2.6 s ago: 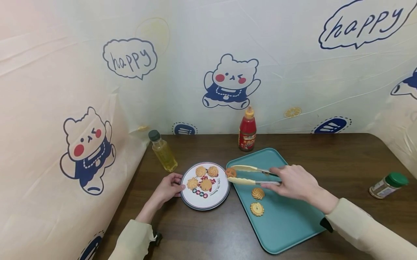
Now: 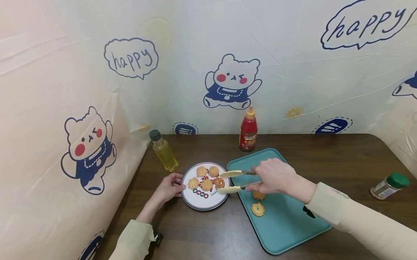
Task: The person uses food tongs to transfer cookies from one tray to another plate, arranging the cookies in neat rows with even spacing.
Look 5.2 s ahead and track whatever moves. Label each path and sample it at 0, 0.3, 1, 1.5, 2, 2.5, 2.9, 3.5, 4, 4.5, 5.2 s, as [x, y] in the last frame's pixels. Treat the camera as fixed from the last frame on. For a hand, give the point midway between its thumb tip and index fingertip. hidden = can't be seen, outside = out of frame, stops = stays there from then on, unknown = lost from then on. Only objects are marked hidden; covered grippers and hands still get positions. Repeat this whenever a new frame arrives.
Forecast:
metal tongs with yellow tips: [245, 181] [251, 178] [277, 185] [286, 193] [287, 196] [287, 196] [287, 196] [277, 188] [256, 181] [235, 182] [221, 190]
golden swirl cookie: [259, 194] [259, 194] [259, 194] [259, 194] [259, 194] [259, 193] [259, 192] [250, 186] [228, 181] [209, 185] [198, 195]
right hand: [247, 185] [252, 182] [280, 190] [289, 197] [290, 200] [290, 200] [290, 201] [280, 194] [257, 186] [237, 186] [222, 193]

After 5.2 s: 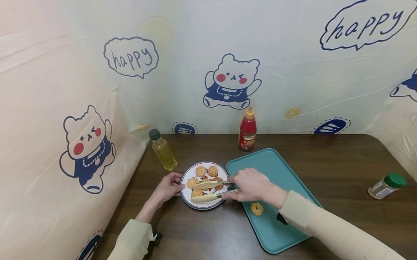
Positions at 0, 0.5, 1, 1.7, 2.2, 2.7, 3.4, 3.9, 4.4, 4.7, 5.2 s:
metal tongs with yellow tips: [220, 189] [219, 190] [218, 191] [220, 187] [240, 181] [270, 193] [288, 210] [288, 210] [289, 210] [289, 210] [283, 202]
pale yellow scalloped cookie: [257, 209] [257, 209] [257, 209] [257, 209] [257, 209] [257, 209] [257, 209] [257, 209] [257, 208] [256, 208] [251, 199]
right hand: [221, 193] [220, 194] [219, 194] [221, 190] [242, 186] [272, 198] [291, 214] [292, 214] [292, 214] [292, 214] [286, 206]

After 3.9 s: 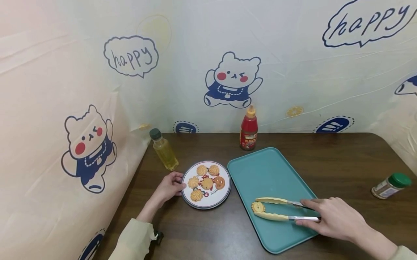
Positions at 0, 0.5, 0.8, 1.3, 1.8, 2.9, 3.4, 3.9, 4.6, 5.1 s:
metal tongs with yellow tips: [290, 210] [290, 210] [290, 210] [285, 201] [266, 190] [237, 191] [237, 192] [236, 191] [255, 175] [300, 157]
pale yellow scalloped cookie: [258, 208] [258, 208] [258, 208] [253, 199] [236, 191] [211, 196] stops
right hand: [294, 214] [294, 214] [294, 214] [287, 206] [269, 194] [238, 195] [239, 195] [237, 193] [257, 179] [298, 170]

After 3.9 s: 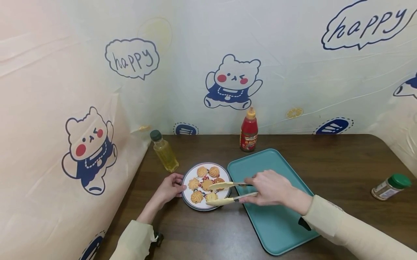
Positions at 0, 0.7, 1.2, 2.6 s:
metal tongs with yellow tips: [237, 192] [255, 176] [300, 158] [324, 174]
right hand: [238, 195] [257, 180] [298, 171] [324, 187]

